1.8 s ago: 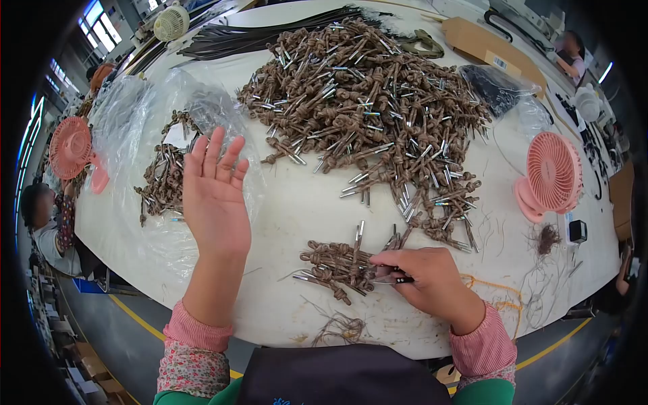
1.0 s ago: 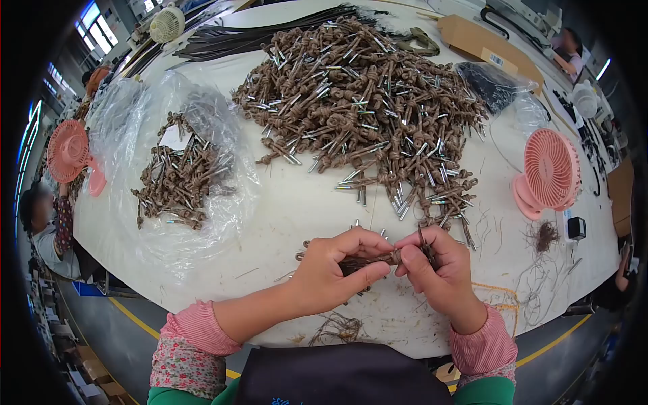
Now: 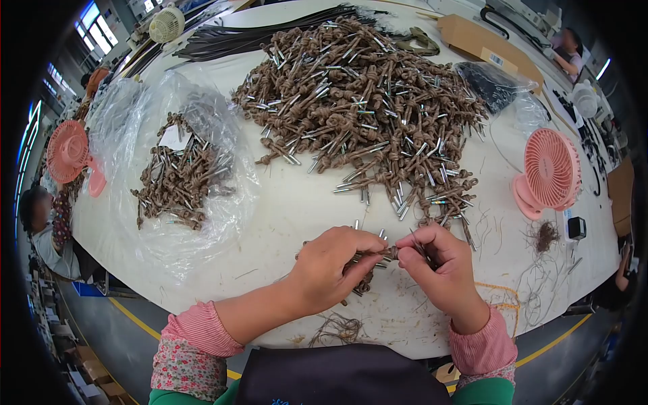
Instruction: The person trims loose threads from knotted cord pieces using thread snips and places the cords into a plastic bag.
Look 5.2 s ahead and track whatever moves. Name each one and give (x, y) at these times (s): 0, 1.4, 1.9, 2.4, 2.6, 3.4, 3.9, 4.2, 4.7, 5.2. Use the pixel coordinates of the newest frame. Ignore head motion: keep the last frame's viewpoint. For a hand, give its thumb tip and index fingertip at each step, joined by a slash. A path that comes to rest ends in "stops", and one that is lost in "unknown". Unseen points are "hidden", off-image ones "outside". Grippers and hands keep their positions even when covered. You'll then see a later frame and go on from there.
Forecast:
black thread snips: (422, 250) (403, 251) (402, 251) (405, 254) (405, 252) (424, 258) (423, 248) (410, 269) (423, 248) (409, 252)
brown knotted cord with metal tips: (385, 254) (378, 239) (376, 239) (378, 239) (378, 239) (390, 255) (384, 254) (392, 259) (387, 247) (379, 237)
left hand: (377, 258)/(381, 244) (371, 246)/(367, 242) (374, 244)/(369, 242) (375, 247)/(370, 245) (374, 247)/(370, 243) (380, 255)/(377, 249) (389, 268)/(389, 246) (379, 262)/(384, 256) (379, 250)/(377, 249) (371, 241)/(370, 239)
right hand: (404, 255)/(406, 247) (403, 255)/(402, 238) (413, 256)/(399, 237) (407, 258)/(398, 241) (404, 258)/(399, 242) (406, 259)/(409, 242) (411, 244)/(418, 251) (399, 268)/(413, 259) (404, 246)/(414, 242) (403, 254)/(400, 240)

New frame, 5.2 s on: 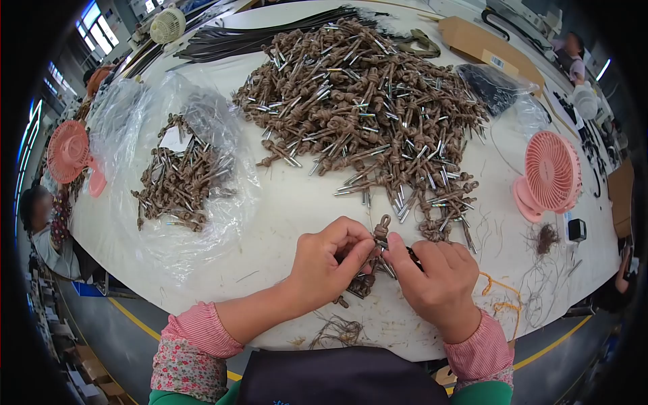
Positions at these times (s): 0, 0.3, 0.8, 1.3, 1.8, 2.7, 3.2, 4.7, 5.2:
black thread snips: (408, 254) (406, 255) (423, 248) (421, 257) (402, 265) (400, 215) (429, 219) (434, 251) (418, 266)
brown knotted cord with metal tips: (379, 239) (378, 240) (391, 252) (388, 250) (323, 217) (225, 165) stops
brown knotted cord with metal tips: hidden hidden hidden hidden (376, 250) (378, 251) (375, 268) (382, 257) (382, 261)
left hand: (370, 244)/(369, 241) (369, 245)/(368, 242) (379, 258)/(378, 255) (372, 263)/(380, 252) (253, 169)/(256, 152) (380, 262)/(389, 241) (377, 272)/(393, 256) (387, 265)/(392, 239) (370, 260)/(378, 253)
right hand: (402, 257)/(399, 243) (408, 257)/(400, 245) (402, 250)/(406, 234) (398, 258)/(404, 239) (391, 273)/(397, 262) (400, 221)/(404, 200) (412, 222)/(423, 201) (413, 249)/(413, 244) (393, 270)/(403, 255)

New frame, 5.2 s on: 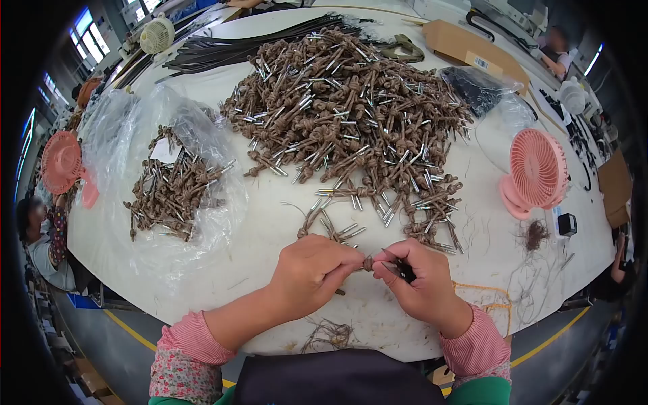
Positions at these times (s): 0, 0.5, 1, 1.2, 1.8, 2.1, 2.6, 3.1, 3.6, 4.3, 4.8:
black thread snips: (401, 268) (433, 230) (410, 263) (408, 254) (400, 277) (401, 262) (389, 251) stops
brown knotted cord with metal tips: (366, 264) (377, 240) (367, 261) (364, 268) (358, 273) (352, 260) (354, 250) stops
left hand: (355, 264)/(361, 257) (342, 249)/(346, 245) (360, 267)/(362, 252) (357, 268)/(358, 260) (353, 270)/(349, 268) (319, 238)/(316, 228) (166, 136)/(173, 125) (162, 124)/(163, 123) (176, 144)/(175, 141) (168, 139)/(167, 142) (142, 139)/(142, 141)
right hand: (377, 273)/(386, 258) (411, 233)/(412, 235) (387, 256)/(393, 251) (389, 254)/(391, 255) (381, 271)/(383, 269) (386, 258)/(388, 254) (374, 247)/(376, 241) stops

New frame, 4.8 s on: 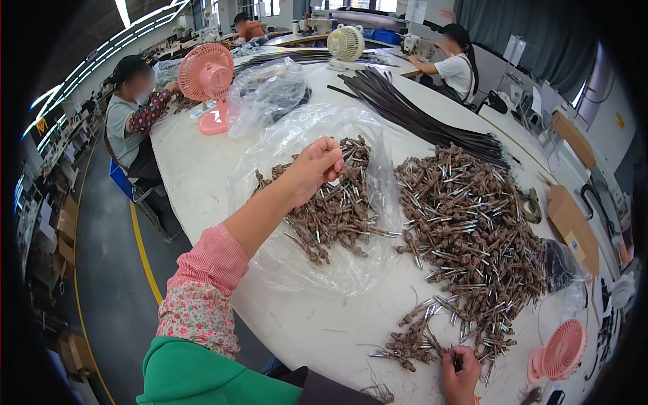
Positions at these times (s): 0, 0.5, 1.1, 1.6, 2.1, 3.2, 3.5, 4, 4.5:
black thread snips: (457, 361) (474, 365) (501, 367) (495, 362) (496, 363) (478, 361) (465, 372) (481, 368) (493, 362)
brown knotted cord with metal tips: (438, 349) (453, 356) (474, 364) (475, 374) (477, 374) (459, 377) (449, 386) stops
brown knotted cord with metal tips: hidden hidden hidden (456, 354) (456, 354) (456, 354) (456, 354) (458, 362) (458, 368)
left hand: (344, 152)/(341, 153) (414, 270)/(411, 269) (463, 346)/(458, 348) (457, 322)/(453, 327) (458, 337)/(456, 338) (454, 321)/(450, 324) (457, 329)/(454, 331) (460, 351)/(462, 344) (448, 368)/(448, 366)
right hand: (451, 355)/(454, 350) (458, 357)/(469, 344) (497, 356)/(490, 356) (493, 356)/(485, 356) (493, 357)/(483, 355) (467, 360)/(462, 360) (452, 368)/(461, 355) (473, 363)/(471, 361) (485, 356)/(477, 362)

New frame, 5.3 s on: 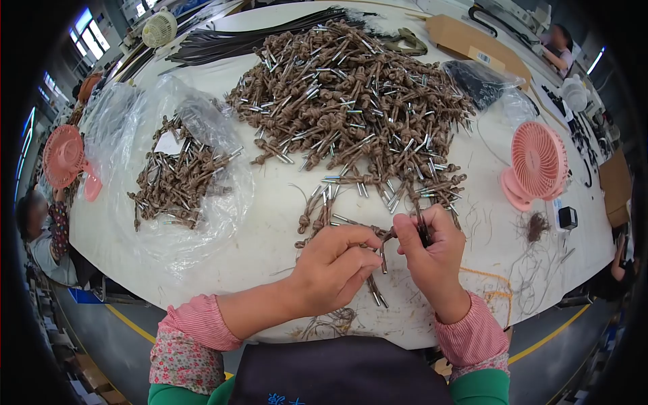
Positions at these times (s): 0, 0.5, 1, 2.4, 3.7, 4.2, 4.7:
black thread snips: (422, 227) (434, 221) (414, 229) (381, 232) (426, 220) (376, 274) (372, 274)
brown knotted cord with metal tips: (386, 238) (389, 233) (379, 246) (364, 226) (377, 245) (197, 167) hidden
left hand: (370, 257)/(375, 259) (372, 268)/(376, 264) (358, 234)/(360, 230) (358, 233)/(354, 231) (374, 260)/(379, 243) (196, 182)/(192, 152) (161, 224)/(157, 217)
right hand: (402, 219)/(416, 232) (412, 213)/(420, 225) (390, 228)/(405, 238) (377, 240)/(385, 223) (419, 216)/(414, 210) (361, 287)/(372, 267) (358, 288)/(371, 266)

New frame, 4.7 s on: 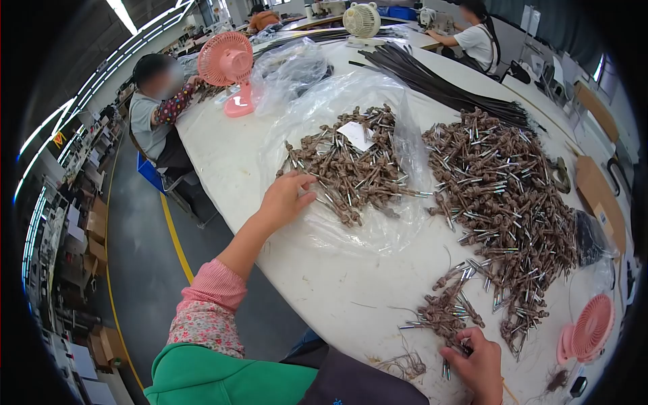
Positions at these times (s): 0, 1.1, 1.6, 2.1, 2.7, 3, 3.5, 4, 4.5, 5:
black thread snips: (462, 348) (461, 347) (466, 346) (508, 338) (504, 338) (514, 330) (506, 335) (507, 339) (511, 337) (503, 333)
brown knotted cord with metal tips: (447, 361) (447, 361) (455, 344) (488, 334) (470, 340) (471, 344) (474, 332) (468, 336) (482, 328) (480, 330)
left hand: (313, 194)/(313, 185) (350, 240)/(353, 235) (371, 328)/(383, 326) (480, 345)/(493, 323) (475, 338)/(474, 339) (477, 336)/(475, 339) (474, 327)/(474, 326) (478, 326)/(478, 329) (473, 333)/(476, 333) (475, 342)/(478, 342)
right hand: (446, 352)/(464, 342) (446, 351)/(464, 342) (454, 347)/(466, 338) (488, 340)/(498, 325) (495, 332)/(495, 322) (501, 332)/(495, 329) (495, 338)/(495, 327) (490, 338)/(493, 332) (503, 327)/(505, 335) (497, 328)/(507, 333)

